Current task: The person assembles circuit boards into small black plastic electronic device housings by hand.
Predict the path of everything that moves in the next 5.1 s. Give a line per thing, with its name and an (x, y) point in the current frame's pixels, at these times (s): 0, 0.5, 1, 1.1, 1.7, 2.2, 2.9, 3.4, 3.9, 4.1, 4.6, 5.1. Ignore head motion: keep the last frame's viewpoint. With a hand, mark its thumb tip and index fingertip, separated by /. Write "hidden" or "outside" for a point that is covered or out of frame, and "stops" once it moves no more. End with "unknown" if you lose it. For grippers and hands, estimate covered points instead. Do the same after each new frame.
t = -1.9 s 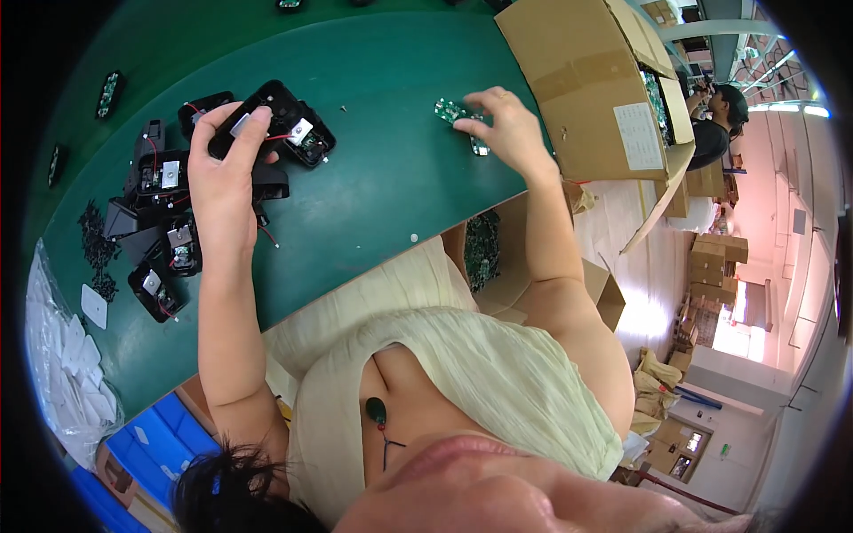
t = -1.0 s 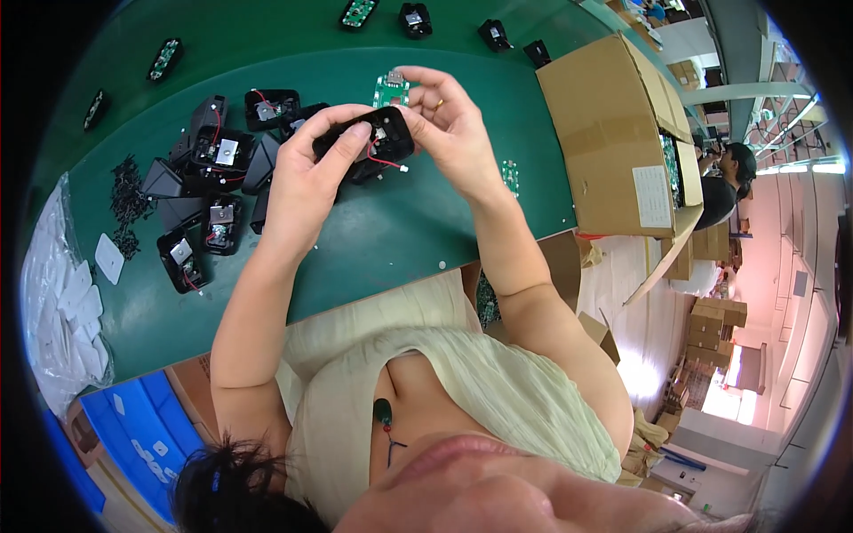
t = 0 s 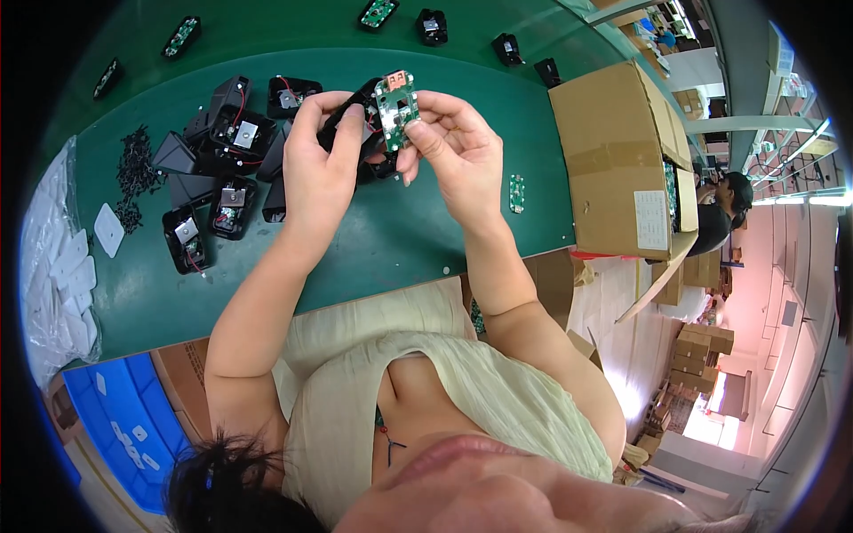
black plastic housing: (355, 117) (359, 131) (356, 115) (356, 114) (351, 121) (351, 121) (367, 113) (363, 132) (356, 134) (351, 129) (359, 131) (343, 119)
green circuit board: (396, 109) (409, 91) (407, 97) (398, 98) (385, 102) (386, 104) (380, 106) (392, 114) (383, 129) (378, 123) (384, 132) (375, 114)
left hand: (357, 105)/(356, 99) (367, 113)/(360, 107) (350, 97)/(352, 97) (351, 97)/(351, 98) (350, 99)/(351, 99) (350, 98)/(350, 99) (377, 106)/(371, 82) (388, 119)/(378, 94) (384, 116)/(379, 95) (376, 114)/(371, 93) (391, 126)/(387, 101) (375, 109)/(370, 81)
right hand: (413, 123)/(411, 96) (419, 102)/(420, 88) (442, 95)/(436, 93) (436, 94)/(428, 94) (424, 97)/(419, 95) (424, 99)/(419, 97) (405, 108)/(412, 101) (405, 103)/(416, 90) (397, 106)/(405, 88) (395, 111)/(401, 98) (395, 109)/(399, 96) (408, 88)/(408, 84)

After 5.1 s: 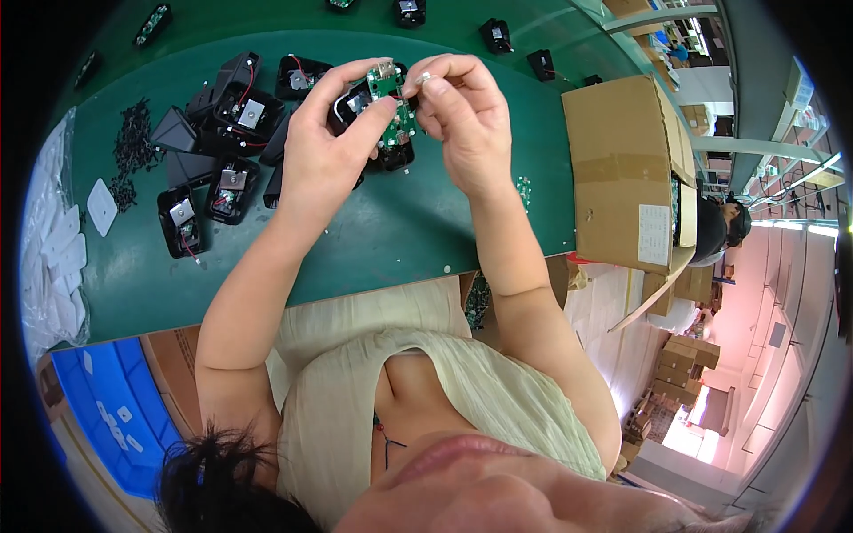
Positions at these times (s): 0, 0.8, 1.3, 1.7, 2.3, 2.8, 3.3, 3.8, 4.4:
black plastic housing: (357, 107) (350, 100) (349, 101) (351, 102) (354, 103) (348, 90) (360, 90) (374, 79) (376, 80)
green circuit board: (391, 104) (378, 90) (376, 89) (377, 87) (377, 86) (375, 70) (385, 105) (387, 97) (383, 83)
left hand: (392, 99)/(389, 69) (375, 105)/(364, 52) (372, 105)/(365, 50) unknown
right hand: (429, 80)/(429, 76) (404, 98)/(412, 92) (399, 102)/(406, 90) (397, 100)/(405, 87) (395, 101)/(401, 89) (387, 91)/(400, 52) (387, 122)/(396, 71) (395, 99)/(403, 90) (389, 76)/(399, 79)

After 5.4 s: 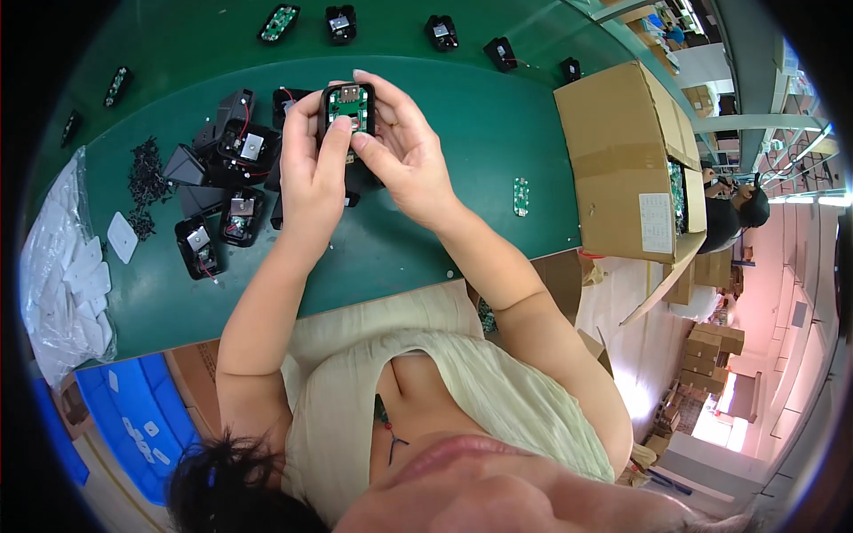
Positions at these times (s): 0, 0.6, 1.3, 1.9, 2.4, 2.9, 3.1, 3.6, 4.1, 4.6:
black plastic housing: (348, 117) (243, 65) (184, 66) (213, 52) stops
green circuit board: (348, 117) (249, 61) (184, 64) (214, 50) stops
black plastic housing: (341, 24) (341, 24) (415, 28) (489, 53) (500, 56) stops
left hand: (342, 115)/(340, 90) (249, 57)/(237, 42) (177, 68)/(169, 83) (199, 21)/(205, 15) (442, 347)/(450, 340) (546, 215)/(555, 228) (544, 202)/(552, 215) (539, 199)/(547, 214) (542, 202)/(548, 213) (534, 188)/(540, 202)
right hand: (354, 137)/(361, 71) (351, 45)/(347, 38) (407, 37)/(411, 12) (475, 55)/(488, 30) (510, 265)/(516, 256) (460, 296)/(459, 303) (455, 265)/(459, 278) (429, 228)/(444, 236) (450, 233)/(442, 252) (442, 222)/(443, 239)

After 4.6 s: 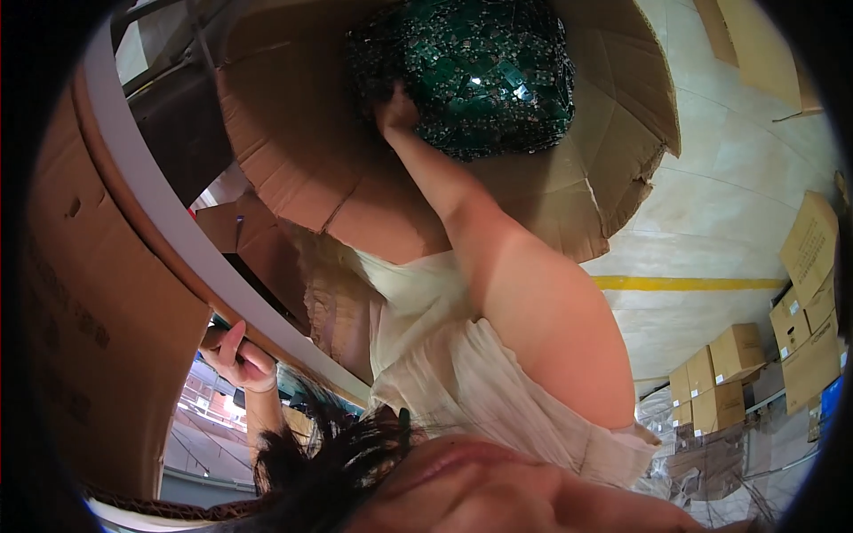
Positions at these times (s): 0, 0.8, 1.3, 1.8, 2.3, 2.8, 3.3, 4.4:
bunch of green circuit boards: hidden (383, 95) (408, 75) (347, 323) (221, 359) stops
left hand: (238, 340)/(237, 322) (240, 342)/(237, 325) (239, 307)/(239, 293) (247, 381)/(228, 342) (206, 337)/(197, 321) (313, 312)/(309, 298) (298, 341)/(309, 321) (320, 310)/(315, 287)
right hand: (368, 100)/(398, 79) (372, 89)/(390, 75) (393, 76)/(399, 56) (354, 363)/(339, 310) (210, 357)/(170, 347) (404, 60)/(418, 36) (350, 112)/(367, 92) (377, 112)/(375, 88)

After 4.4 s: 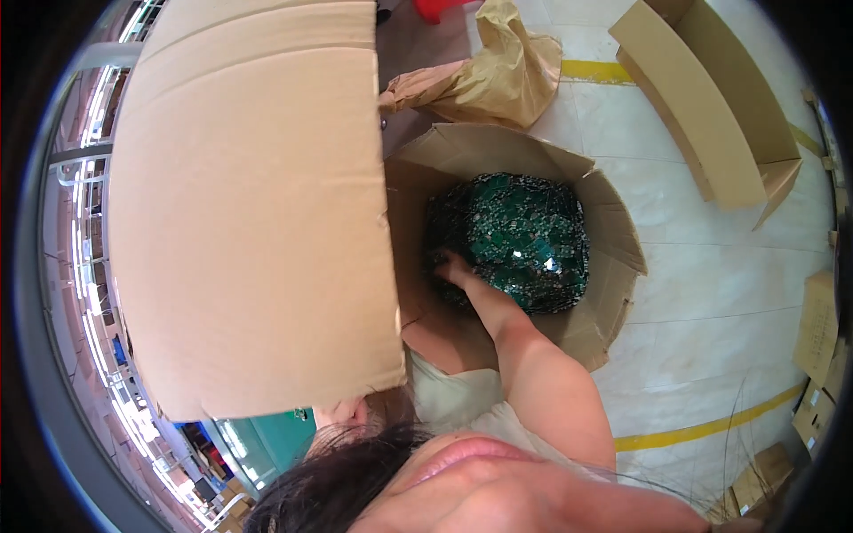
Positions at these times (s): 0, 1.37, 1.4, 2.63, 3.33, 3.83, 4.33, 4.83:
bunch of green circuit boards: (440, 261) (240, 378) (242, 386) hidden hidden (244, 403) stops
bunch of green circuit boards: hidden hidden hidden hidden hidden (470, 260) (505, 299) (297, 471)
left hand: (362, 394)/(363, 377) (237, 357)/(229, 335) (237, 359)/(226, 341) (346, 430)/(357, 413) (362, 425)/(371, 407) (387, 430)/(382, 417) outside outside
right hand: (432, 271)/(434, 250) (250, 337)/(219, 318) (247, 337)/(216, 324) (441, 279)/(439, 261) (417, 276)/(423, 259) (461, 266)/(472, 238) (513, 256)/(509, 225) (289, 428)/(268, 385)

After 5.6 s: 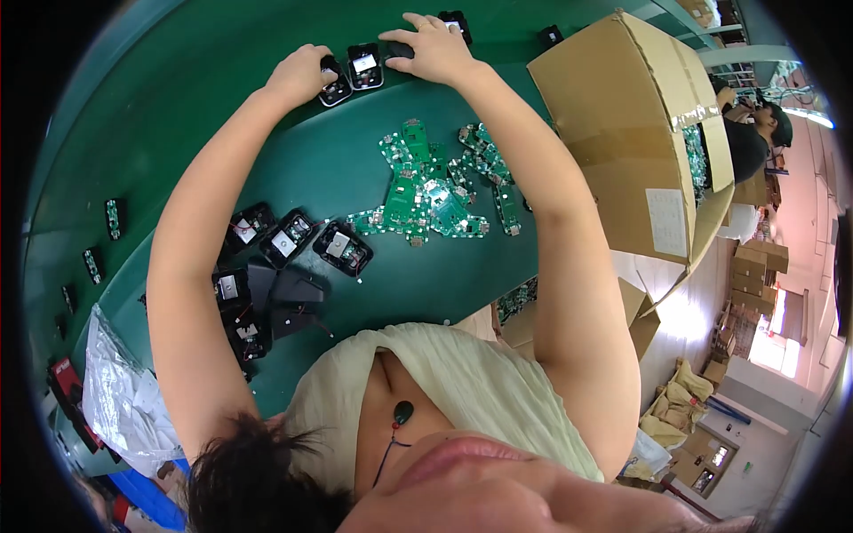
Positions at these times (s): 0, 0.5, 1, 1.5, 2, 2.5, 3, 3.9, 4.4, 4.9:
black plastic housing: (331, 81) (261, 110) (324, 435) (286, 347) (320, 283) (329, 291) (331, 285) (303, 274) (295, 283) (297, 279)
black plastic housing: (365, 67) (343, 76) hidden hidden hidden hidden hidden hidden hidden hidden
black plastic housing: (399, 53) (443, 42) hidden hidden hidden hidden hidden hidden hidden hidden
green circuit board: hidden hidden hidden (442, 194) (360, 270) (335, 280) (340, 292) (327, 250) (309, 253) (311, 250)
left hand: (324, 73)/(324, 54) (255, 99)/(253, 89) (324, 431)/(328, 412) (289, 342)/(298, 319) (319, 271)/(332, 260) (324, 283)/(333, 263) (341, 291)/(324, 253) (328, 272)/(311, 240) (316, 277)/(285, 237) (318, 277)/(285, 233)
right hand: (389, 55)/(382, 28) (328, 83)/(347, 41) (431, 83)/(436, 52) (447, 207)/(455, 184) (395, 262)/(387, 251) (367, 272)/(362, 261) (360, 287)/(359, 258) (329, 238)/(327, 224) (338, 242)/(326, 237) (344, 237)/(324, 238)

